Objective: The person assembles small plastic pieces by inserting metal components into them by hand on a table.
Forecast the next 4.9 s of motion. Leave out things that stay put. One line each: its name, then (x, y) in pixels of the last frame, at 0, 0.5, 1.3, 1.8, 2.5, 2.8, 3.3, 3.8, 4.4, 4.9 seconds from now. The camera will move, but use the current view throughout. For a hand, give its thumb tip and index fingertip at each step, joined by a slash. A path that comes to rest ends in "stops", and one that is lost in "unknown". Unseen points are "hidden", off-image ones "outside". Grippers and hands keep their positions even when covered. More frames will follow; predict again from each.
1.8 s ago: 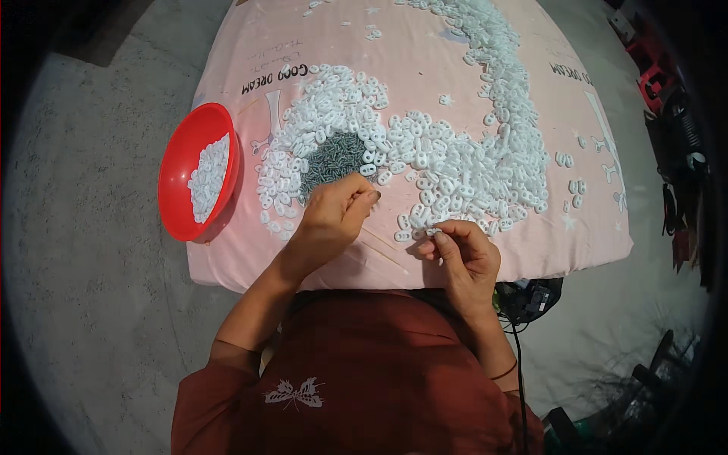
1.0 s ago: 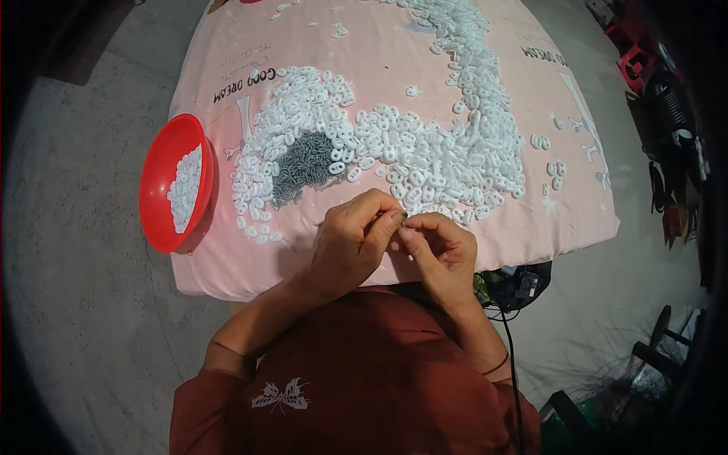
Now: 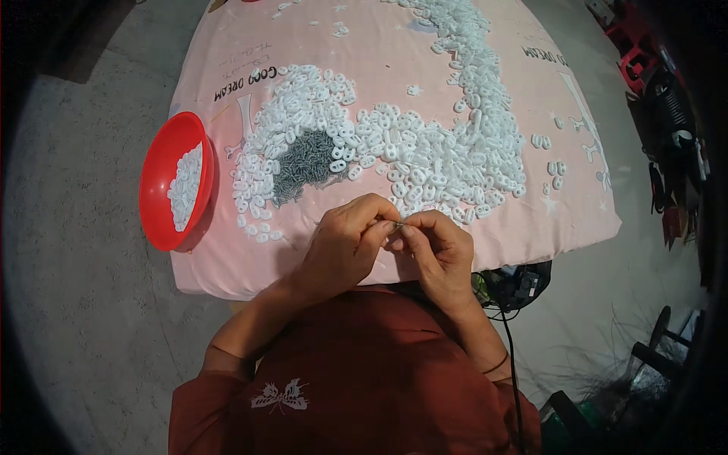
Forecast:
left hand: (386, 222)/(391, 219) (392, 230)/(393, 219) (391, 227)/(392, 225) (390, 225)/(392, 223) (388, 229)/(390, 225) (394, 230)/(393, 224) (368, 210)/(366, 209) (327, 199)/(333, 194) (394, 226)/(395, 224) (389, 217)/(389, 216)

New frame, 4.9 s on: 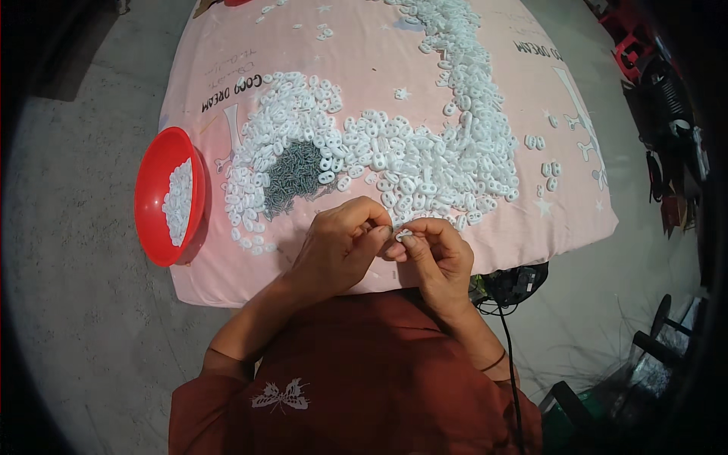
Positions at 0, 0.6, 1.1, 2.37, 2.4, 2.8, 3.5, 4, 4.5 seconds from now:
white oval two-hole plastic shell: (368, 226) (368, 226) (368, 226) (368, 226) (368, 226) (368, 226) (365, 229) (358, 218) (358, 215)
left hand: (380, 228)/(379, 227) (385, 231)/(384, 229) (385, 232)/(384, 233) (390, 246)/(383, 239) (388, 244)/(384, 238) (341, 209)/(345, 207) (361, 230)/(363, 220) (348, 220)/(353, 209) (352, 220)/(352, 211)

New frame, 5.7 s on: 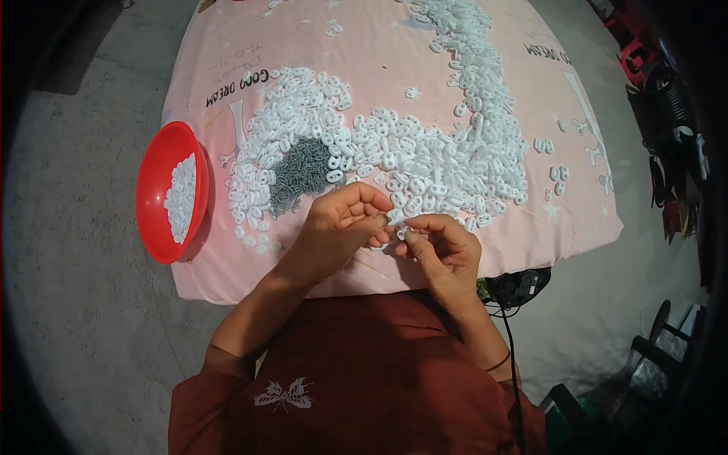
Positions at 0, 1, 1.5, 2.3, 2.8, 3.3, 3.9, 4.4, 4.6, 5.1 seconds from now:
white oval two-hole plastic shell: (395, 216) (395, 219) (395, 221) (396, 222) (396, 222) (397, 222) (400, 225) (407, 225) (406, 226) (412, 224)
left hand: (383, 219)/(388, 209) (382, 222)/(388, 213) (381, 223)/(385, 214) (381, 224)/(387, 214) (380, 225)/(386, 216) (381, 229)/(386, 217) (385, 233)/(393, 223) (390, 233)/(398, 226) (399, 240)/(401, 226) (408, 241)/(409, 217)
right hand: (409, 236)/(406, 226) (409, 236)/(407, 219) (407, 238)/(405, 213) (408, 237)/(404, 215) (408, 239)/(403, 215) (409, 237)/(403, 215) (410, 236)/(403, 215) (413, 237)/(408, 213) (414, 237)/(409, 213) (418, 236)/(416, 214)

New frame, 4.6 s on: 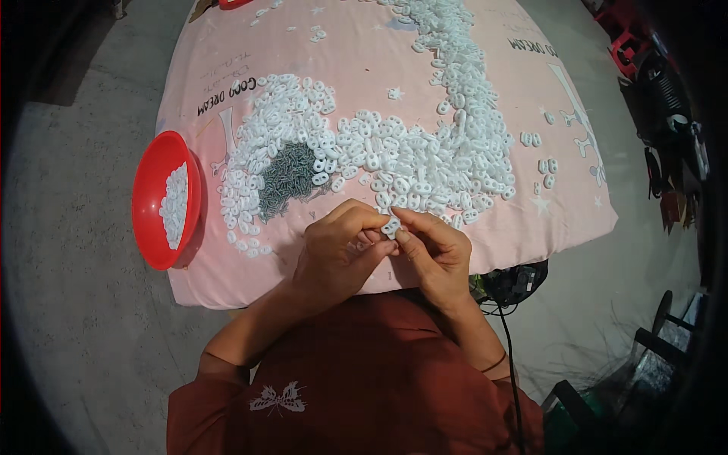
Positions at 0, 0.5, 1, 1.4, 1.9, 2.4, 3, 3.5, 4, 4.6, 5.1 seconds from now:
white plastic cord-lock insert: (392, 233) (398, 231) (402, 228) (403, 230) (407, 230) (279, 185) hidden hidden hidden hidden hidden
white oval two-hole plastic shell: (391, 225) (398, 223) (401, 221) (401, 224) (407, 226) (278, 181) hidden hidden hidden hidden hidden
left hand: (385, 240)/(386, 225) (394, 240)/(394, 216) (397, 240)/(396, 210) (393, 239)/(398, 214) (397, 239)/(402, 218) (272, 196)/(271, 182) (266, 191)/(271, 183) (365, 184)/(372, 175) (363, 192)/(370, 179) (358, 202)/(367, 199) (362, 209)/(367, 199)
right hand: (400, 236)/(395, 213) (405, 235)/(402, 213) (407, 235)/(404, 210) (409, 234)/(403, 211) (414, 234)/(409, 216) (437, 229)/(432, 203) (445, 225)/(439, 207) (426, 223)/(421, 212) (424, 224)/(418, 211) (412, 226)/(406, 216) (413, 226)/(406, 217)

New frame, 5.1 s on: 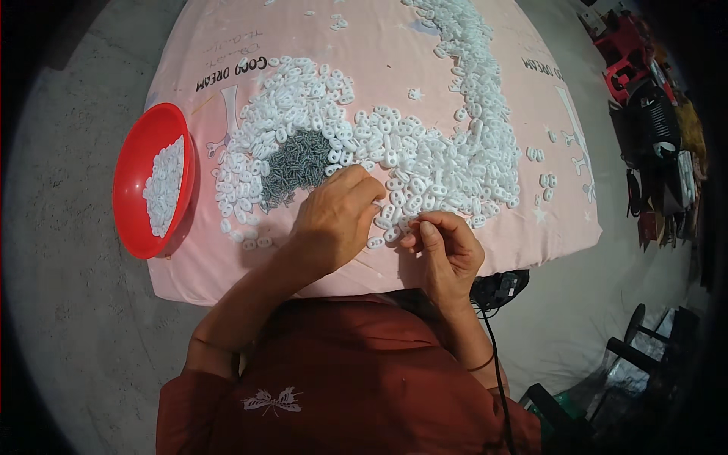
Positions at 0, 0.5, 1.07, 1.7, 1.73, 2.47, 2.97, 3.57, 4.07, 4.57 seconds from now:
left hand: (372, 206)/(379, 197) (393, 217)/(397, 213) (392, 228)/(396, 219) (386, 228)/(387, 213) (387, 228)/(388, 214) (301, 198)/(305, 194) (296, 200)/(300, 196) (295, 197)/(301, 191) (296, 197)/(301, 192) (309, 200)/(310, 197)
right hand: (426, 227)/(418, 218) (410, 229)/(409, 220) (413, 233)/(408, 226) (406, 229)/(402, 227) (406, 229)/(401, 228) (416, 229)/(414, 225) (416, 227)/(410, 227) (417, 228)/(411, 229) (417, 228)/(411, 228) (410, 231)/(405, 233)

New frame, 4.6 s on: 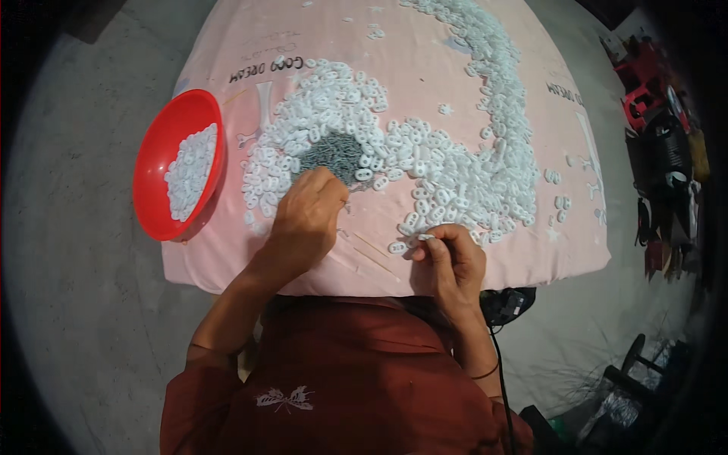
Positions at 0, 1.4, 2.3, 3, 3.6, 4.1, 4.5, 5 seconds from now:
white oval two-hole plastic shell: (398, 247) (398, 247) (398, 247) (404, 250) (417, 225) stops
left hand: (337, 200)/(339, 197) (409, 238)/(421, 233) (406, 231)/(416, 221) (395, 252)/(400, 246) (407, 227)/(416, 221) stops

